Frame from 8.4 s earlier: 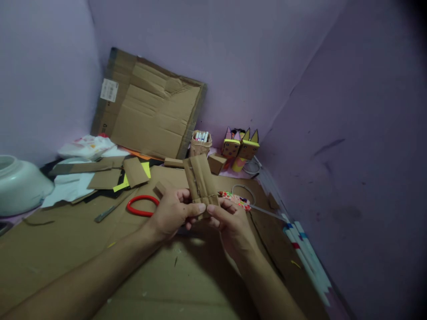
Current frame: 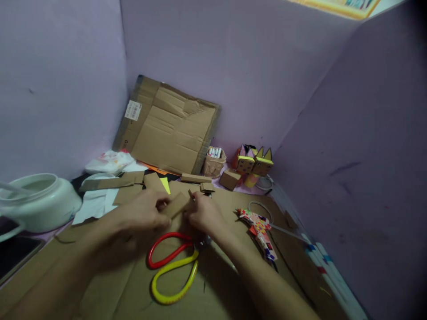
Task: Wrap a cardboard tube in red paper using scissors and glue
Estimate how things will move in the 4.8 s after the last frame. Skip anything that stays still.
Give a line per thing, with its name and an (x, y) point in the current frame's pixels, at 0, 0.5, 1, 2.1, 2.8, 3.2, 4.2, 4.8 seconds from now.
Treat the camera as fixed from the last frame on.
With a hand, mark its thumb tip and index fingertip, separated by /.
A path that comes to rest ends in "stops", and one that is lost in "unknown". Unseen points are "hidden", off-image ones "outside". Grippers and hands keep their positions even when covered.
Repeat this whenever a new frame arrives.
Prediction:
brown cardboard tube: (175, 206) (211, 223) (207, 235) (210, 236) (207, 236) (208, 235) (208, 240) (208, 242)
brown cardboard tube: (190, 207) (245, 216) (234, 240) (233, 255) (235, 256) (236, 255) (231, 250) (230, 252)
left hand: (166, 223)/(172, 216) (215, 240)/(222, 224) (209, 254)/(216, 235) (218, 247)/(217, 242) (218, 252)/(215, 238) (210, 257)/(212, 238) (206, 258)/(214, 246) (207, 258)/(214, 247)
right hand: (187, 217)/(188, 200) (236, 228)/(238, 209) (220, 256)/(217, 234) (225, 247)/(215, 232) (226, 249)/(219, 231) (221, 262)/(222, 238) (220, 265)/(218, 249) (218, 263)/(215, 246)

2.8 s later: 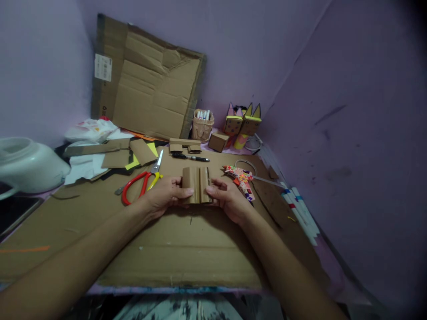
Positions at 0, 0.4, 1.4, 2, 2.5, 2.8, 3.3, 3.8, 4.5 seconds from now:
brown cardboard tube: (191, 185) (193, 185) (193, 189) (193, 190) (191, 194) (192, 191) (189, 179) (183, 178) (183, 175)
left hand: (198, 192)/(198, 186) (194, 200)/(196, 187) (191, 202)/(198, 193) (191, 201)/(198, 193) (191, 199)/(200, 199) (191, 202)/(197, 197) (194, 192)/(193, 180) (184, 181)/(182, 177) (183, 181)/(180, 172)
right hand: (205, 189)/(202, 180) (202, 201)/(204, 185) (203, 205)/(201, 194) (201, 204)/(198, 192) (201, 202)/(198, 183) (201, 202)/(199, 179) (202, 194)/(202, 177) (201, 203)/(204, 189) (201, 202)/(201, 189)

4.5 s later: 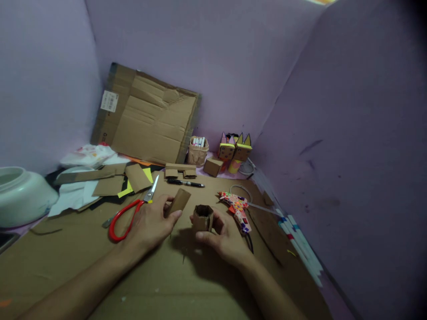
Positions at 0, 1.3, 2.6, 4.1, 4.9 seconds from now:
brown cardboard tube: (177, 204) (189, 218) (188, 221) (183, 201) (183, 201)
left hand: (177, 211)/(175, 201) (186, 233)/(192, 220) (195, 224)/(190, 225) unknown
right hand: (195, 237)/(195, 221) (193, 235)/(196, 221) (199, 220)/(191, 216) (209, 214)/(202, 212) (208, 224)/(201, 217)

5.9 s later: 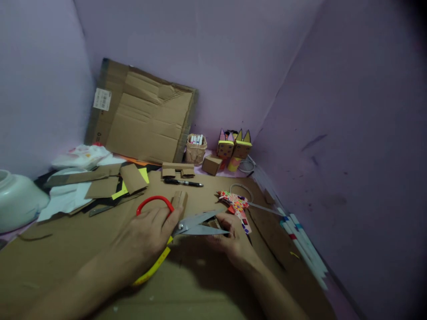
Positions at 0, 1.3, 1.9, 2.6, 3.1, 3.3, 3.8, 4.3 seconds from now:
scissors with red and yellow handles: (173, 230) (169, 238) (166, 242) (168, 235) (168, 236) (170, 236) (165, 237) (164, 236)
brown cardboard tube: (215, 227) (211, 228) (213, 233) (220, 217) (219, 217) (220, 216) (218, 219) (216, 219)
left hand: (160, 223)/(180, 207) (162, 227)/(180, 217) (158, 232)/(178, 223) (158, 231)/(179, 220) (152, 238)/(172, 225) (158, 234)/(176, 223) (150, 235)/(171, 222) (151, 240)/(170, 232)
right hand: (206, 239)/(208, 235) (192, 259)/(203, 244) (201, 267)/(205, 248) (211, 230)/(217, 226) (212, 228)/(216, 226) (212, 225)/(215, 223) (211, 232)/(213, 228) (206, 233)/(212, 228)

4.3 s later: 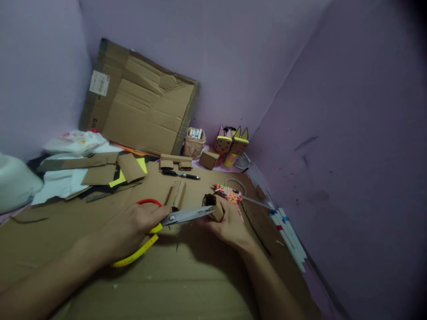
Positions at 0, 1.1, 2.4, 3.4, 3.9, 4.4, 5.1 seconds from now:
scissors with red and yellow handles: (164, 221) (161, 220) (165, 219) (163, 221) (161, 215) (156, 203) (164, 217)
brown cardboard tube: (213, 208) (209, 207) (208, 207) (212, 219) (218, 218) (218, 208) (211, 217)
left hand: (150, 225)/(168, 219) (147, 218)/(162, 219) (151, 216)/(168, 209) (151, 221)/(166, 220) (154, 214)/(165, 215) (150, 208)/(169, 195) (147, 219)/(172, 203)
right hand: (202, 221)/(208, 216) (200, 216)/(198, 205) (200, 215)/(202, 212) (207, 223)/(202, 215) (218, 206)/(210, 207) (215, 207)/(209, 200) (213, 208)/(199, 212)

